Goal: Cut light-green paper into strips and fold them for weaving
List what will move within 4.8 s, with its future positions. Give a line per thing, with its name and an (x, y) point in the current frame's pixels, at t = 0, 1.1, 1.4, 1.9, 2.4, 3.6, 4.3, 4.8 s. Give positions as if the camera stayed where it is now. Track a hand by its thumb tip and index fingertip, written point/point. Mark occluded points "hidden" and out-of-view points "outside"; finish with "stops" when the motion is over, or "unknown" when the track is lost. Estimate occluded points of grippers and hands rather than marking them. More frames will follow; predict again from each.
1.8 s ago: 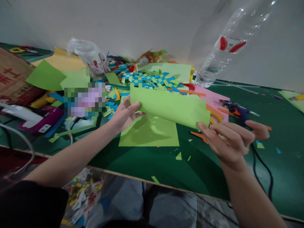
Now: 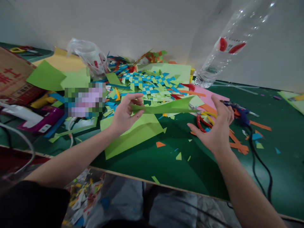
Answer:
folded light-green paper strip: (166, 108) (171, 117) (170, 117) (172, 114) (171, 117) (174, 117) (175, 117) (180, 118)
left hand: (146, 112)/(143, 96) (147, 123)/(156, 123) (149, 122)/(153, 119) (149, 116)/(148, 114) (149, 114)/(148, 113) (148, 110)/(137, 114) (148, 110)/(147, 110) (150, 116)/(152, 116)
right hand: (187, 123)/(213, 98) (194, 120)/(193, 115) (198, 120)/(196, 122) (200, 121)/(198, 123) (199, 119)/(199, 120) (200, 115)/(206, 115) (201, 115)/(206, 114) (211, 114)/(212, 115)

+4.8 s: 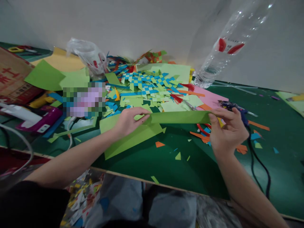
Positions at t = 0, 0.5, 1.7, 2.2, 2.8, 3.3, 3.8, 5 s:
folded light-green paper strip: (180, 118) (186, 109) (181, 95) (187, 97) (188, 97) (188, 97) (190, 97) (178, 104)
left hand: (149, 116)/(151, 116) (149, 116)/(150, 117) (152, 117)/(149, 121) (153, 118)/(152, 120) (154, 118)/(151, 122) (153, 118)/(151, 123) (153, 118)/(150, 123) (156, 130)/(150, 136)
right hand: (210, 113)/(211, 115) (204, 120)/(228, 104) (159, 122)/(159, 118) (160, 122)/(161, 121) (161, 122)/(162, 122) (160, 123)/(162, 121) (161, 122)/(162, 122) (160, 124)/(163, 126)

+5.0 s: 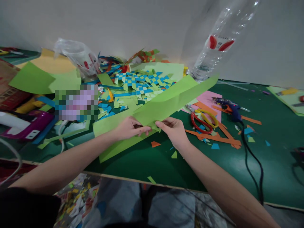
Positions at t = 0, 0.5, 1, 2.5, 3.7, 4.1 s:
folded light-green paper strip: (171, 103) (174, 104) (170, 105) (168, 105) (165, 106) (165, 106)
left hand: (151, 129)/(146, 136) (150, 132)/(143, 138) (150, 133)/(143, 137) (149, 129)/(146, 130) (146, 127)/(138, 132) (146, 127)/(139, 132)
right hand: (154, 124)/(158, 126) (155, 121)/(163, 130) (157, 119)/(165, 126) (162, 115)/(165, 121) (173, 108)/(177, 116) (174, 108)/(179, 116)

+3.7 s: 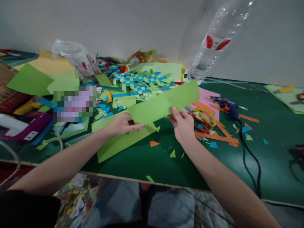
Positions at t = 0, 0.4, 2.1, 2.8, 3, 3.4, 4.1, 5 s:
folded light-green paper strip: (162, 105) (163, 105) (131, 106) (132, 107) (132, 106) (133, 106) (132, 98) (154, 93)
left hand: (145, 127)/(137, 132) (144, 127)/(137, 132) (141, 116)/(136, 123) (142, 116)/(136, 124) (142, 116)/(136, 125) (141, 116)/(135, 126) (135, 111)/(133, 116) (145, 119)/(138, 123)
right hand: (171, 107)/(175, 116) (172, 107)/(177, 115) (159, 117)/(165, 125) (160, 116)/(171, 127) (160, 116)/(169, 126) (159, 116)/(170, 127) (155, 121)/(156, 123) (154, 121)/(156, 127)

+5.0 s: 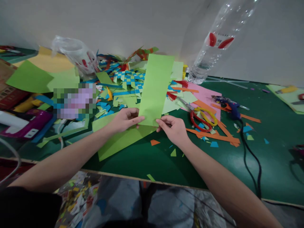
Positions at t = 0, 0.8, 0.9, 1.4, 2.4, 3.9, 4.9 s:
folded light-green paper strip: (155, 92) (156, 92) (156, 91) (155, 91) (158, 87) (148, 89) (146, 97)
left hand: (146, 118)/(138, 122) (145, 117)/(134, 123) (145, 117)/(134, 123) (145, 117)/(135, 123) (146, 117)/(140, 121) (144, 115)/(134, 124) (142, 113)/(132, 122)
right hand: (156, 120)/(157, 126) (156, 120)/(158, 124) (155, 120)/(158, 124) (156, 119)/(158, 124) (158, 118)/(159, 121) (154, 123)/(156, 127) (150, 128)/(156, 131)

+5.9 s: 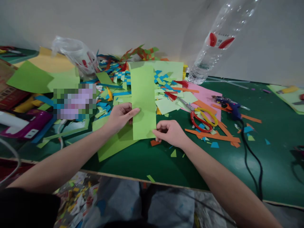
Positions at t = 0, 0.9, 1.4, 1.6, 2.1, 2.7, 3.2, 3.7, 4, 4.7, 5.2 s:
folded light-green paper strip: (143, 103) (149, 115) (147, 120) (147, 123) (148, 125) (149, 126) (147, 131) (147, 137) (146, 140) (147, 146) (149, 153)
left hand: (140, 110)/(130, 117) (144, 120)/(136, 124) (144, 118)/(131, 125) (145, 119)/(131, 125) (144, 117)/(133, 123) (143, 117)/(136, 121) (142, 114)/(135, 121) (145, 119)/(136, 124) (143, 116)/(136, 122) (145, 120)/(137, 126) (144, 117)/(138, 122)
right hand: (150, 134)/(159, 135) (151, 125)/(160, 133) (150, 128)/(160, 134) (153, 125)/(158, 130) (153, 125)/(159, 132) (155, 122)/(159, 128) (153, 124)/(158, 130) (155, 121)/(161, 129) (154, 122)/(161, 130) (158, 118)/(163, 125) (157, 120)/(163, 127)

